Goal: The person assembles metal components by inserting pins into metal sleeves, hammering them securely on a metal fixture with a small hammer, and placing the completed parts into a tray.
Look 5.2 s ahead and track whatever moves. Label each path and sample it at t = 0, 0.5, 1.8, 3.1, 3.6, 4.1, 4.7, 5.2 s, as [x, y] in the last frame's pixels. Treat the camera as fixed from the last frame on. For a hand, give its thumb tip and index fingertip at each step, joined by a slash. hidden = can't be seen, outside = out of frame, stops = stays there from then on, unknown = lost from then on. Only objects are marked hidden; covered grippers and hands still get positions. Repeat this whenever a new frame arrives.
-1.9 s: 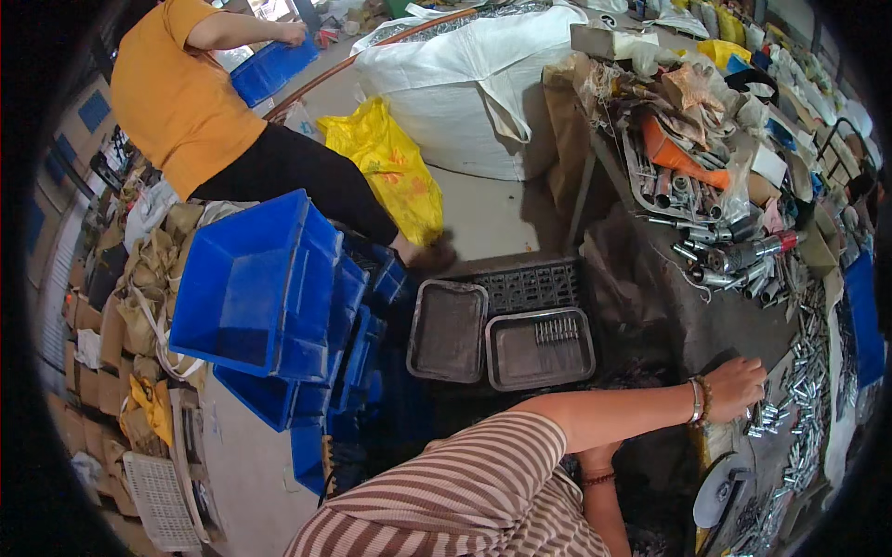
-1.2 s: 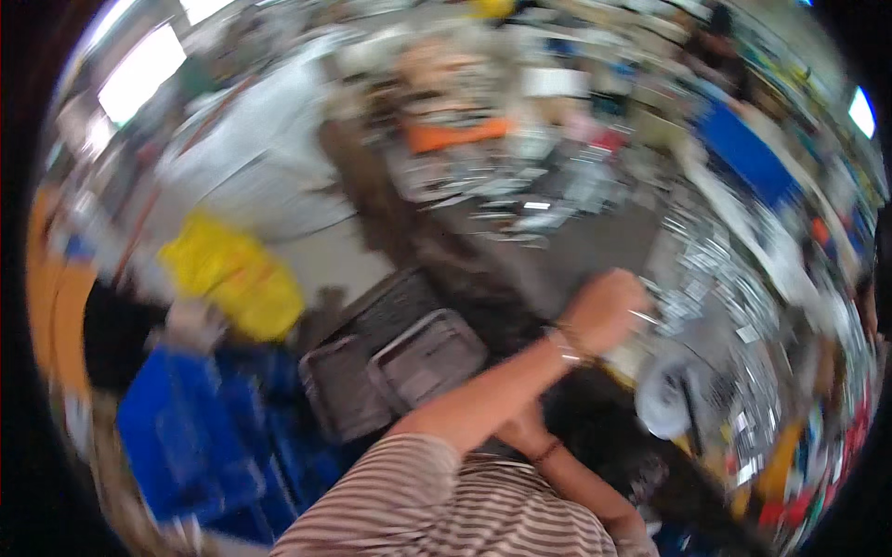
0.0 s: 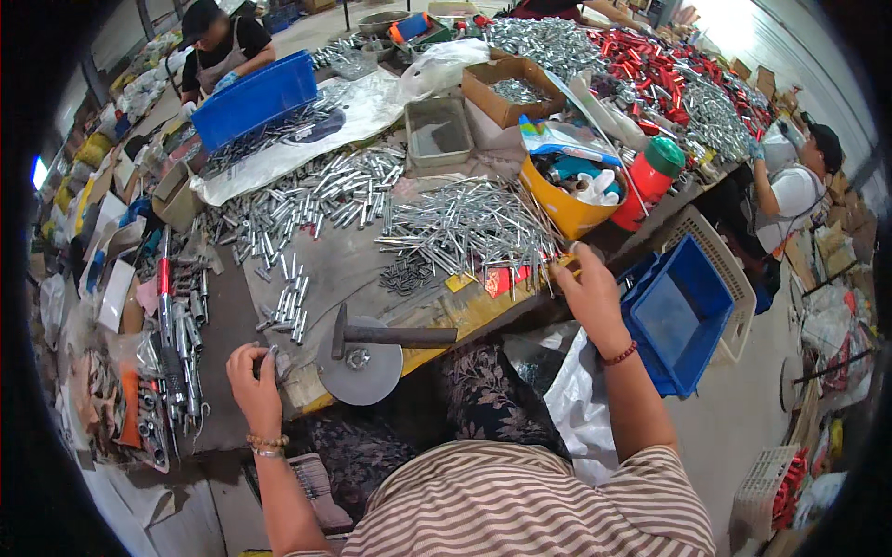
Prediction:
silver metal sleeve: [270, 352] [266, 351] [356, 381] stops
left hand: [268, 358]/[262, 359] [264, 356]/[259, 352] [354, 389]/[347, 381] stops
right hand: [561, 264]/[575, 253] [494, 233]/[512, 210] [398, 367]/[397, 363] [439, 291]/[443, 284] [427, 280]/[426, 271] [394, 332]/[386, 323] [378, 371]/[365, 349] [375, 382]/[354, 362]

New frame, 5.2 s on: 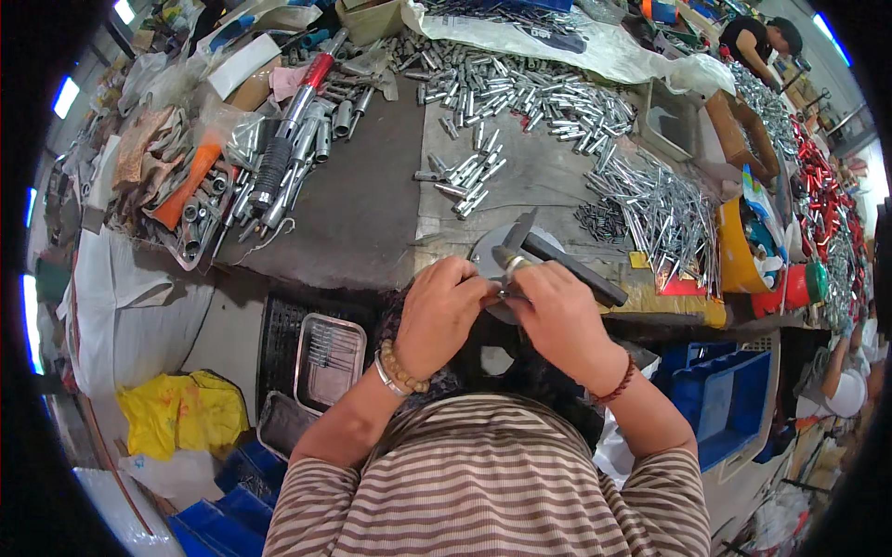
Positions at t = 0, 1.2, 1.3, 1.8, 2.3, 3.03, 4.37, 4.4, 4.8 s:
silver metal sleeve: [499, 292] [493, 298] [491, 295] [484, 301] [376, 305] hidden hidden hidden hidden
thin silver metal rod: hidden [519, 314] [517, 324] [499, 344] [404, 344] hidden hidden hidden hidden
left hand: [486, 299]/[487, 288] [485, 302]/[489, 285] [484, 302]/[492, 279] [475, 319]/[463, 282] [382, 320]/[360, 298] [331, 363]/[325, 363] [322, 340]/[317, 338] [327, 345]/[323, 343] [335, 355]/[330, 355]
right hand: [515, 304]/[512, 273] [542, 329]/[549, 324] [533, 341]/[548, 331] [506, 368]/[520, 355] [536, 311]/[537, 292] [545, 301]/[544, 281] [544, 335]/[539, 324] [543, 337]/[537, 325] [533, 342]/[527, 330]

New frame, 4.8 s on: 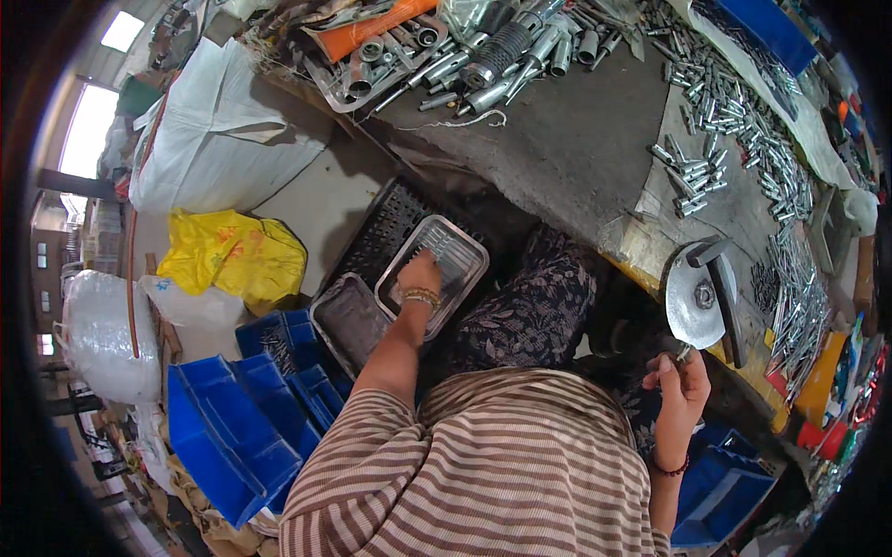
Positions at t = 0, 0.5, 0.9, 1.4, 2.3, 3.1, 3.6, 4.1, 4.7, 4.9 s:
silver metal sleeve: hidden hidden hidden [645, 197] hidden [687, 283] [670, 283] [665, 287] [670, 296] [670, 296]
thin silver metal rod: hidden hidden hidden hidden hidden hidden [702, 303] [683, 304] [688, 314] [686, 312]
left hand: [435, 265]/[429, 262] [447, 262]/[440, 259] [457, 212]/[457, 217] [632, 198]/[644, 184] [683, 204]/[682, 196] [676, 280]/[680, 268] [661, 285]/[665, 274] [661, 295]/[661, 281] [660, 298]/[666, 286] [659, 298]/[666, 286]
right hand: [664, 360]/[664, 345] [657, 358]/[657, 345] [642, 364]/[640, 356] [666, 364]/[674, 345] [774, 351]/[781, 343] [777, 351]/[793, 343] [708, 324]/[712, 320] [691, 329]/[697, 324] [696, 332]/[703, 332] [695, 331]/[701, 331]

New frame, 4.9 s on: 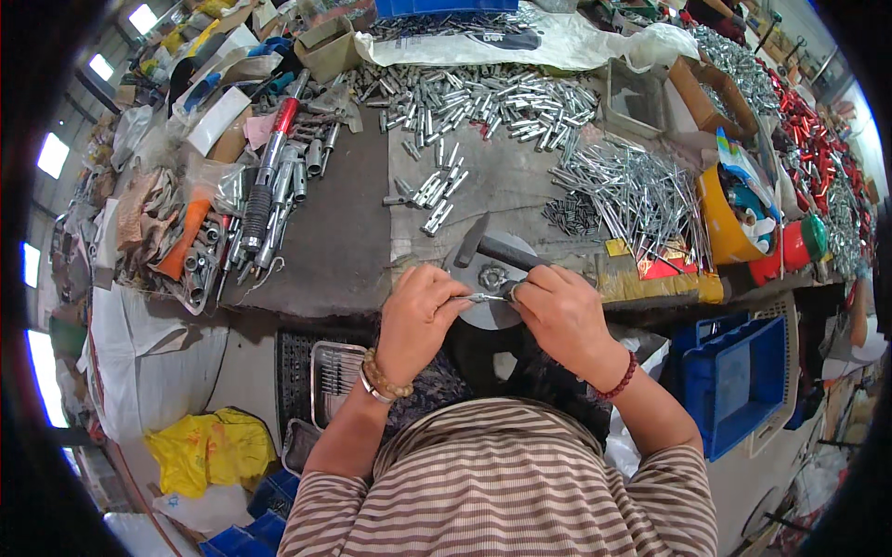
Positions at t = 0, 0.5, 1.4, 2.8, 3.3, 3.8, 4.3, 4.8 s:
left hand: [465, 305]/[463, 293] [466, 304]/[462, 294] [461, 306]/[460, 297] [467, 306]/[466, 298] [459, 303]/[466, 295] [461, 303]/[463, 289] [445, 307]/[447, 294] [435, 285]/[432, 278]
right hand: [522, 305]/[523, 301] [524, 305]/[519, 298] [525, 302]/[523, 297] [497, 291]/[493, 268] [495, 293]/[480, 271] [488, 299]/[471, 273] [460, 306]/[452, 293] [444, 296]/[440, 273]

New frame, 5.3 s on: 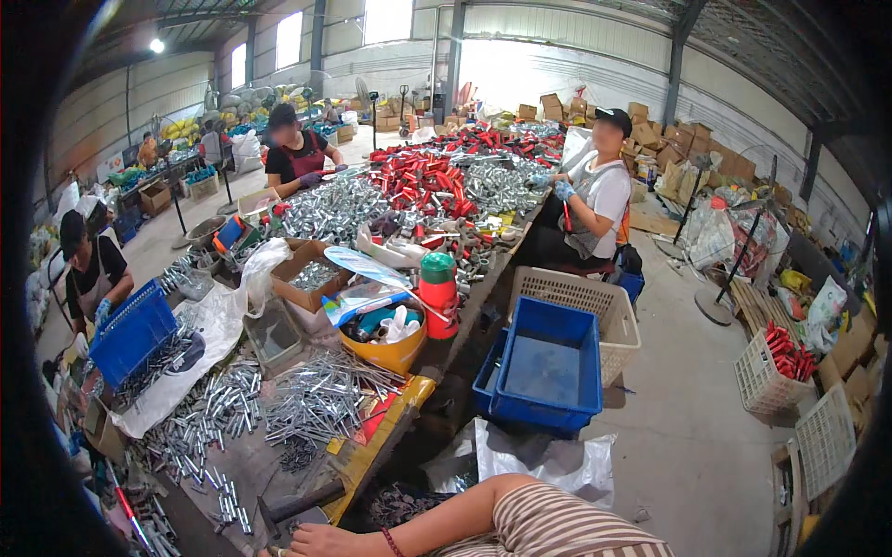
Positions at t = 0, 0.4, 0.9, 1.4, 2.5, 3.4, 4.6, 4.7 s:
thin silver metal rod: hidden hidden hidden [327, 540] [324, 528] outside hidden hidden
left hand: [283, 556]/outside [286, 556]/outside outside outside/[311, 554] [311, 552]/[304, 548] outside/[301, 554] outside outside
right hand: outside/[284, 554] outside outside [314, 520]/[301, 516] [333, 516]/[319, 511] outside [328, 531]/[322, 529] [332, 535]/[335, 537]

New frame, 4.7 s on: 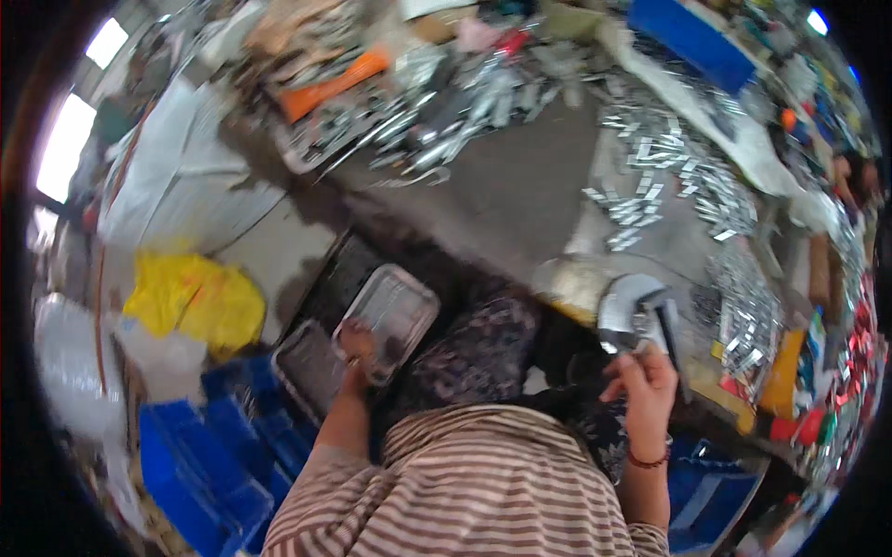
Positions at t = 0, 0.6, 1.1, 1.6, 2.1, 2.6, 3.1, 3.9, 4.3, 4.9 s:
silver metal sleeve: hidden [623, 242] [611, 239] [609, 278] [608, 319] [606, 328] [605, 330] [602, 333] [607, 334] [611, 335]
thin silver metal rod: hidden hidden hidden [722, 393] [732, 360] [625, 345] [622, 342] [629, 352] [632, 354] [622, 344]
left hand: [360, 320]/[358, 319] [615, 254]/[616, 238] [600, 245]/[610, 234] [608, 275]/[614, 264] [605, 322]/[611, 312] [596, 331]/[598, 320] [592, 331]/[600, 320] [590, 333]/[596, 324] [594, 333]/[600, 323] [600, 336]/[602, 328]
right hand: [624, 357]/[620, 358] [604, 373]/[605, 374] [731, 396]/[737, 398] [720, 412]/[732, 404] [724, 362]/[734, 364] [632, 360]/[636, 357] [628, 352]/[638, 349] [709, 351]/[718, 355] [707, 343]/[717, 345] [623, 348]/[635, 338]

